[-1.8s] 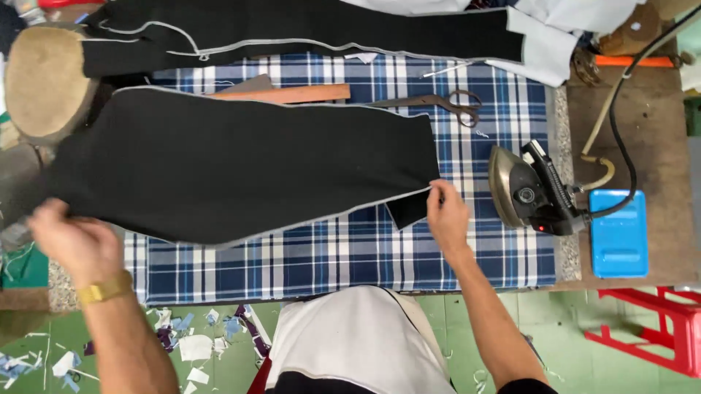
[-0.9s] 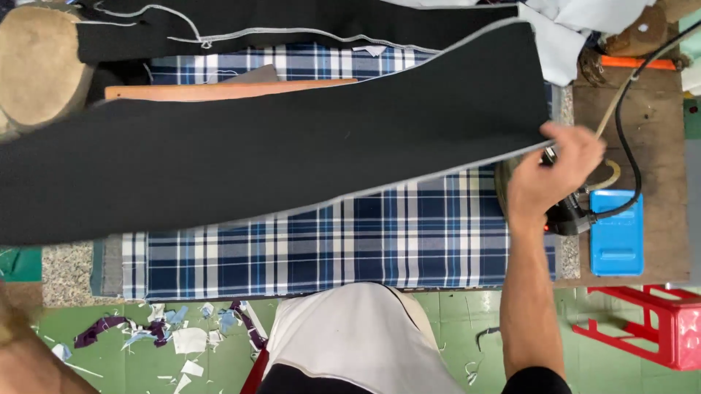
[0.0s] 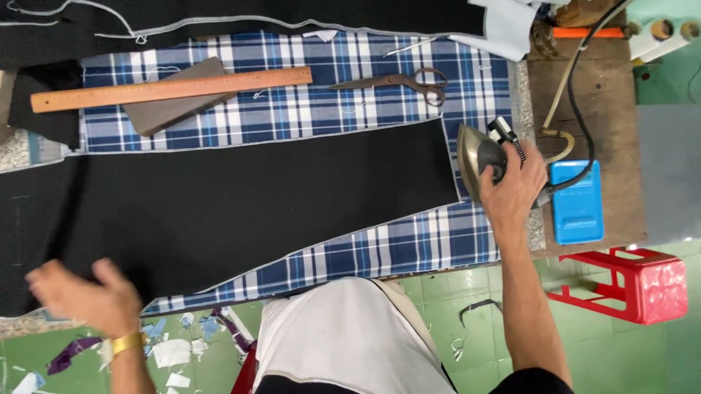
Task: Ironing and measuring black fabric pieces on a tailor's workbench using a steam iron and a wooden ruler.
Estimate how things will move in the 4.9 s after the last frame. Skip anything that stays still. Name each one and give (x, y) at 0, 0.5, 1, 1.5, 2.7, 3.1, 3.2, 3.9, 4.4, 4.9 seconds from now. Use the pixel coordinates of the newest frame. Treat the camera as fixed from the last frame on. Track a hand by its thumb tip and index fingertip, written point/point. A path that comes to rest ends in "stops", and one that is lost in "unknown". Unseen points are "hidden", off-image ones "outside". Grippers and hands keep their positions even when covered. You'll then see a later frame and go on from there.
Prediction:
black trouser fabric panel: (203, 213) (203, 213) (203, 213) (196, 217) (171, 223) stops
steam iron: (490, 164) (487, 178) (486, 202) (339, 238) (248, 247) (442, 196) (461, 197) (165, 257) (95, 190) (334, 168)
left hand: (101, 264)/(51, 264) (270, 223)/(246, 202) (268, 223)/(246, 202) (134, 310)/(127, 321) (154, 266)/(121, 259) (154, 263)/(127, 257) (154, 264)/(127, 258) (155, 265)/(123, 261) (157, 264)/(127, 259) (151, 263)/(124, 258)
right hand: (492, 167)/(503, 147) (487, 152)/(492, 148) (480, 164)/(496, 166) (341, 204)/(357, 192) (227, 267)/(242, 244) (439, 161)/(457, 164) (457, 161)/(474, 173) (164, 255)/(182, 229) (50, 194)/(86, 180) (319, 146)/(334, 149)

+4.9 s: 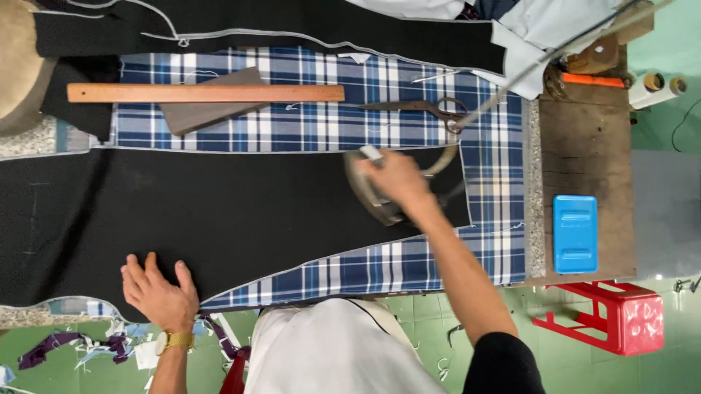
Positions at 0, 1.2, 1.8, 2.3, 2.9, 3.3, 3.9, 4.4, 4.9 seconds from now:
steam iron: (383, 186) (216, 193) (357, 185) (486, 195) (290, 223) (162, 243) (315, 234) (497, 209) (382, 227)
left hand: (178, 261)/(151, 254) (180, 263)/(150, 256) (182, 265)/(153, 255) (179, 265)/(153, 257) (170, 270)/(145, 261) (74, 360)/(43, 367) (190, 241)/(173, 232) (206, 240)/(186, 231) (203, 240)/(182, 232)
right hand: (359, 161)/(369, 165) (156, 195)/(182, 177) (331, 157)/(351, 154) (480, 157)/(499, 184) (248, 231)/(263, 216) (100, 284)/(128, 260) (277, 239)/(294, 229) (489, 177)/(504, 194) (350, 233)/(362, 219)

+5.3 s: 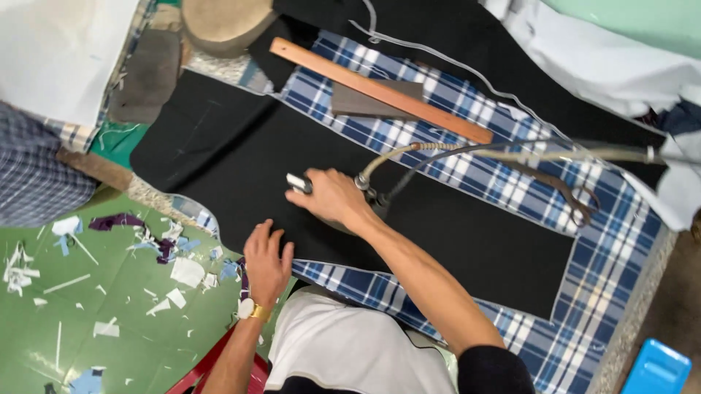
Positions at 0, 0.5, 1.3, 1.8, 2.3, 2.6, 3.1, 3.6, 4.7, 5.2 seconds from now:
steam iron: (334, 200) (314, 145) (607, 294) (508, 256) (328, 153) (323, 146) (498, 229) (581, 303) (336, 258) (569, 306)
left hand: (291, 241)/(282, 231) (291, 242)/(280, 231) (291, 243)/(282, 232) (290, 242)/(280, 232) (288, 242)/(278, 230) (289, 242)/(279, 231) (289, 243)/(279, 232) (288, 244)/(280, 234) (267, 219)/(264, 211) (361, 241)/(353, 229)
right hand: (290, 199)/(309, 189) (277, 119)/(298, 127) (599, 249)/(598, 276) (482, 224)/(495, 236) (288, 128)/(316, 127) (286, 120)/(313, 121) (483, 192)/(492, 207) (575, 264)/(579, 285) (282, 261)/(299, 256) (538, 262)/(534, 275)

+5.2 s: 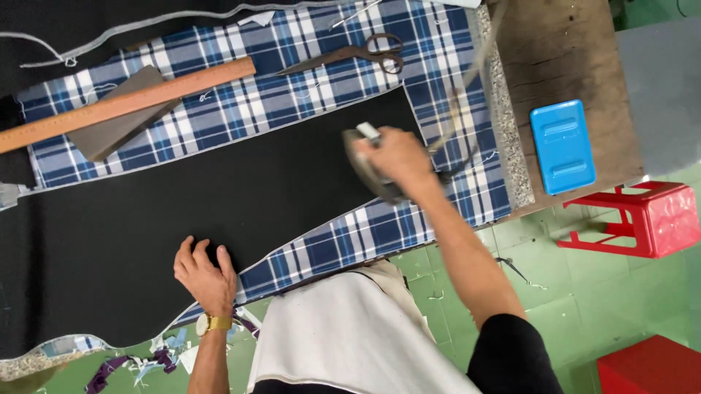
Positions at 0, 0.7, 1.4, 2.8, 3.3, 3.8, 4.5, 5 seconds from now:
black trouser fabric panel: (164, 230) (164, 230) (164, 230) (202, 226) (171, 203) (138, 186) (222, 227) (194, 166)
steam iron: (383, 164) (573, 155) (574, 139) (570, 133) stops
left hand: (218, 248)/(206, 242) (220, 245)/(209, 242) (222, 249)/(210, 243) (20, 226)/(3, 197) outside outside (96, 359)/(89, 352) outside
right hand: (357, 142)/(374, 151) (558, 118)/(568, 142) (584, 91)/(604, 97) (397, 120)/(394, 114) (420, 88)/(404, 76) (445, 126)/(431, 120) (441, 180)/(433, 172) (464, 53)/(447, 39)

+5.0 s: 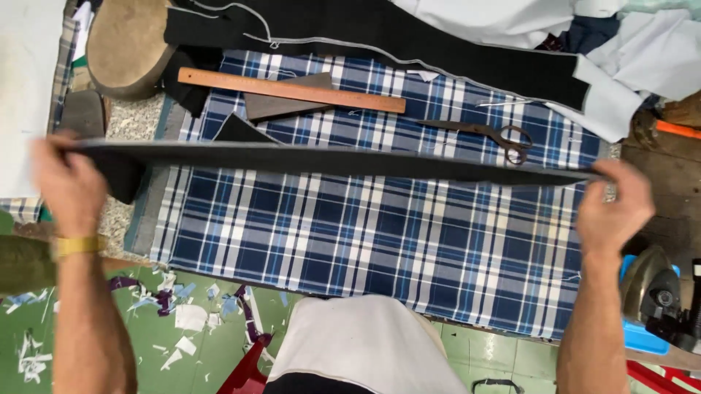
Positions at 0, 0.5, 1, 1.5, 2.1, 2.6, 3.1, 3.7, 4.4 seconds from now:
black trouser fabric panel: (312, 161) (299, 140) (281, 196) (282, 191) (276, 195) stops
steam iron: (660, 298) (660, 298) (660, 298) (660, 298) (660, 298) (664, 301) (623, 300) (302, 233) (272, 243)
right hand: (605, 185)/(595, 167) (577, 238)/(569, 225) (510, 272)/(505, 262) (394, 235)/(403, 215) (657, 293)/(696, 285) (679, 280)/(689, 294) (641, 274)/(636, 289) (266, 252)/(290, 237) (230, 260)/(252, 248)

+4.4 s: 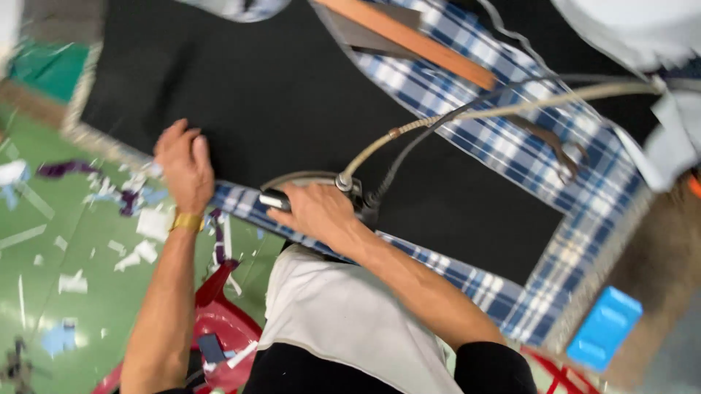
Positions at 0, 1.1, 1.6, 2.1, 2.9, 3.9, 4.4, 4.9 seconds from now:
steam iron: (318, 202) (500, 253) (349, 134) (399, 146) (590, 260) (357, 119) (496, 189) (586, 259)
left hand: (196, 140)/(192, 131) (215, 151)/(200, 137) (215, 147)/(199, 136) (219, 152)/(200, 133) stops
right hand: (273, 213)/(294, 202) (488, 236)/(497, 235) (300, 127)/(324, 118) (365, 121)/(382, 134) (605, 228)/(608, 256) (314, 98)/(340, 113) (495, 158)/(494, 171) (603, 223)/(608, 253)

